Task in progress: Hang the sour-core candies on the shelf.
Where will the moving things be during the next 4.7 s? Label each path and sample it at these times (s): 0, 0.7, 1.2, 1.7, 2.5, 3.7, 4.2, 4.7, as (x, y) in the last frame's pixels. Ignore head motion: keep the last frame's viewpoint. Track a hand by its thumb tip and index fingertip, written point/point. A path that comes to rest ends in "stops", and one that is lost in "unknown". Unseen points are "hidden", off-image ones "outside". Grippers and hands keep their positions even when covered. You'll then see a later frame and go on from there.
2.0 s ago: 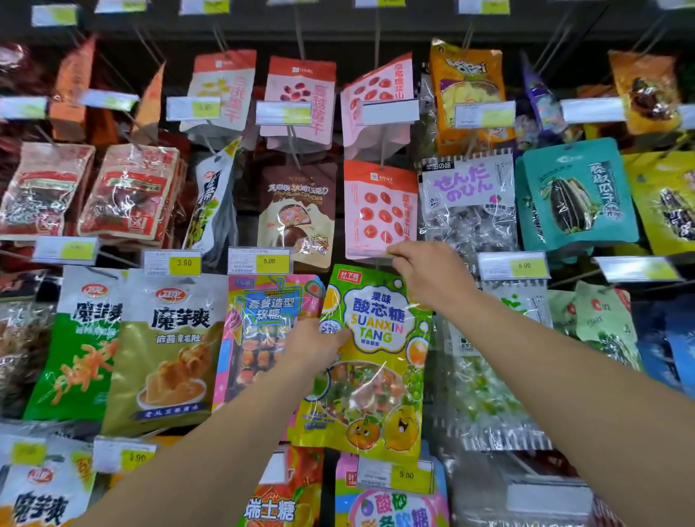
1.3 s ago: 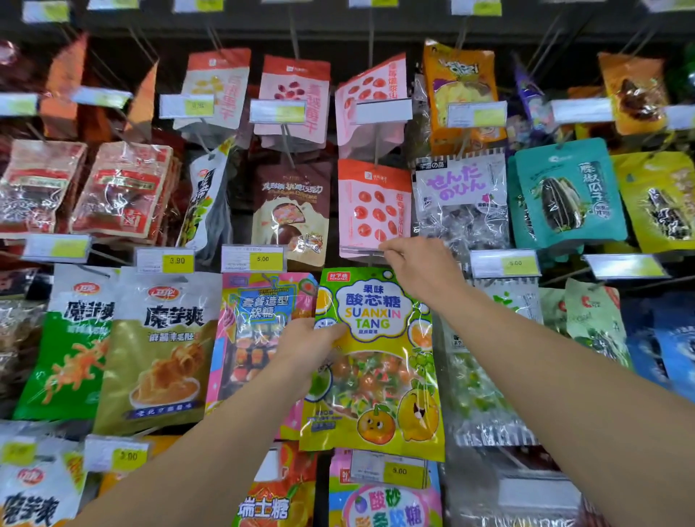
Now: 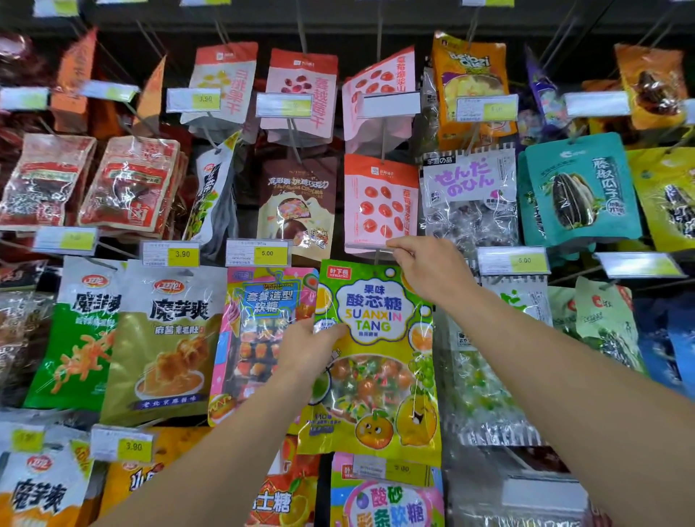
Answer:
green-yellow sour candy bag: (371, 359) (377, 342) (382, 349) (377, 361) (375, 352) (370, 359) (368, 356) (360, 350)
left hand: (349, 319)/(333, 313) (352, 305)/(339, 316) (358, 306)/(347, 314) (351, 302)/(344, 308) (355, 277)/(334, 290) (353, 287)/(335, 307) (351, 375)/(349, 337) (337, 371)/(345, 347)
right hand: (396, 248)/(386, 242) (396, 244)/(386, 240) (393, 249)/(386, 242) (395, 245)/(387, 243) (396, 244)/(388, 243) (397, 260)/(392, 240) (374, 376)/(381, 330) (374, 383)/(381, 343)

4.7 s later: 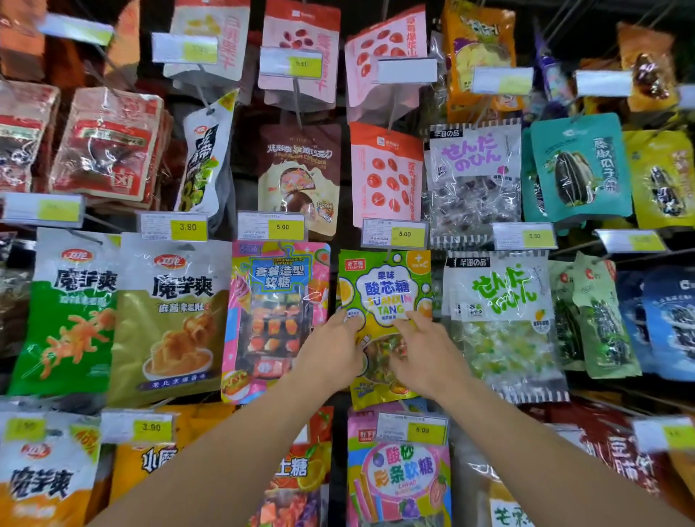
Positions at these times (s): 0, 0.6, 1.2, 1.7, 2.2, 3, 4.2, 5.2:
green-yellow sour candy bag: (383, 326) outside stops
left hand: (354, 346)/(359, 322) outside unknown
right hand: (390, 356)/(393, 318) outside unknown

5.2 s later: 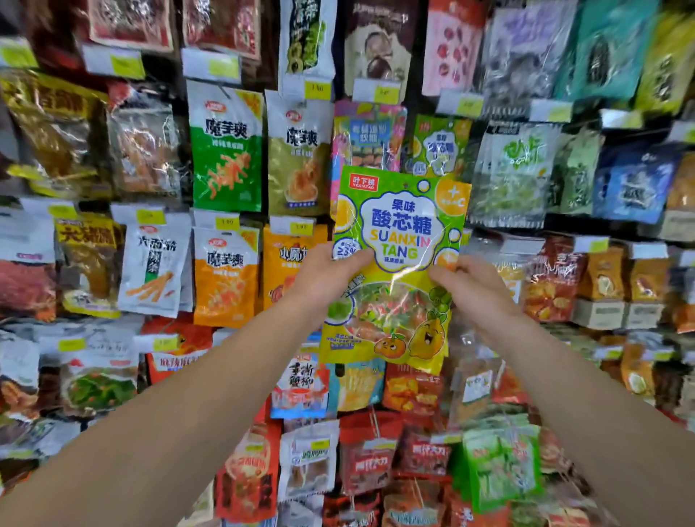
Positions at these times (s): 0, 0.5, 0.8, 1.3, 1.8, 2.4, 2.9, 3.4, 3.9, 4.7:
green-yellow sour candy bag: (394, 269) (401, 187) (412, 180) (442, 172) (457, 171) (452, 170) (457, 171) (446, 164) (439, 168) hidden
hinged price tag holder: (460, 104) (460, 104) (460, 104) (459, 93) (461, 90) (459, 92) (461, 103) (461, 103) (461, 103) hidden
left hand: (373, 249)/(376, 255) (388, 171)/(380, 187) (403, 160)/(393, 159) (422, 154)/(422, 159) (437, 145)/(431, 152) (438, 143)/(421, 147) (430, 167)/(417, 180) (414, 212)/(401, 198) (388, 283)/(381, 273) outside
right hand: (427, 270)/(435, 281) (451, 162)/(462, 139) (458, 138)/(467, 105) (475, 96)/(466, 88) (475, 89)/(468, 97) (477, 91)/(466, 92) (458, 168)/(457, 146) (439, 220)/(438, 213) (418, 310)/(425, 290) outside

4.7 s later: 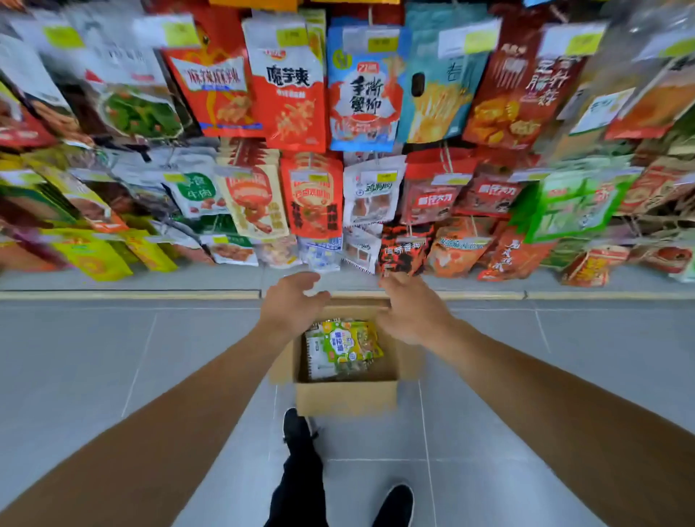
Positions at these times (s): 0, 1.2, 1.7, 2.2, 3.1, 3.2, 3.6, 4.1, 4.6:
green-yellow sour candy bag: (350, 341) (350, 341) (348, 341) (341, 338) (348, 263) (362, 265) (468, 240) outside outside
left hand: (329, 293)/(320, 275) (328, 345)/(326, 347) (332, 351)/(329, 349) (322, 335)/(323, 335) (324, 274)/(330, 265) (339, 282)/(343, 269) (430, 268)/(434, 267) outside outside
right hand: (379, 310)/(382, 281) (357, 347)/(361, 343) (361, 347)/(373, 347) (351, 342)/(363, 326) (370, 240)/(366, 235) (390, 231)/(388, 228) (527, 166)/(519, 175) outside unknown

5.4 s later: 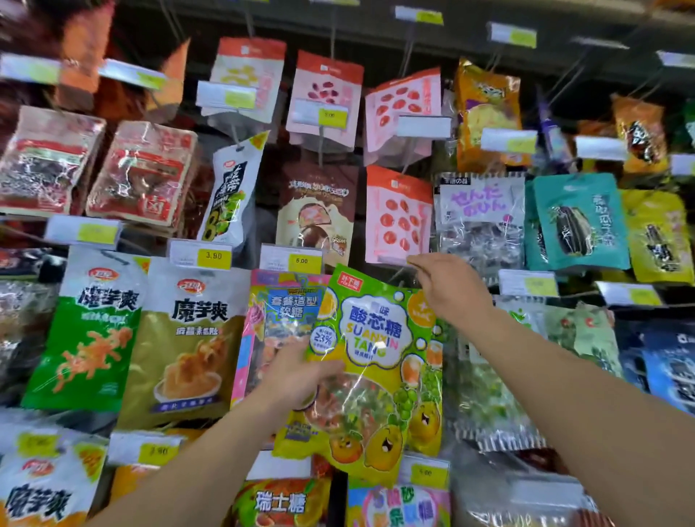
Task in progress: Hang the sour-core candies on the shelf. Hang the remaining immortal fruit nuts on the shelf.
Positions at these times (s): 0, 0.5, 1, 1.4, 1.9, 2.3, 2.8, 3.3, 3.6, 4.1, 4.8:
green-yellow sour candy bag: (358, 372) (405, 358) (404, 362) (406, 363) (395, 367) (394, 364) (391, 360) stops
left hand: (345, 360)/(340, 354) (386, 335)/(366, 327) (391, 339)/(351, 335) (391, 338)/(351, 336) (382, 363)/(363, 366) (374, 389)/(365, 351) (357, 430)/(357, 383) (302, 505)/(303, 464) outside unknown
right hand: (420, 272)/(410, 260) (425, 252)/(416, 256) (425, 259)/(412, 257) (422, 264)/(413, 258) (408, 379)/(405, 345) (401, 382)/(402, 344) (403, 421)/(402, 368) outside/(374, 493) outside unknown

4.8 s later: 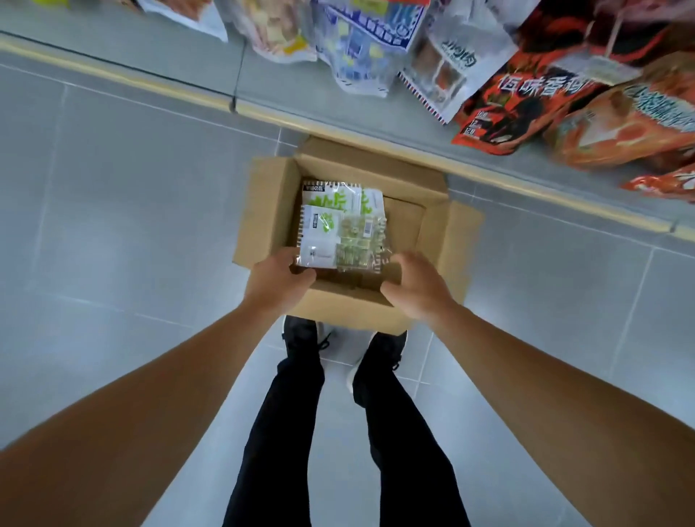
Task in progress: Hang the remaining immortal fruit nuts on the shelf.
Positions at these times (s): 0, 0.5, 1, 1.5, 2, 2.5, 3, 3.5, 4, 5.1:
white and clear bag with green lettering: (342, 240) (340, 235) (345, 248) (352, 213) (407, 3) hidden hidden hidden hidden hidden
left hand: (308, 270)/(303, 250) (320, 245)/(304, 237) (318, 257)/(312, 249) (279, 213)/(288, 210) unknown
right hand: (388, 285)/(392, 260) (366, 261)/(380, 244) (382, 263)/(380, 261) (418, 235)/(425, 226) (650, 144)/(632, 131) unknown

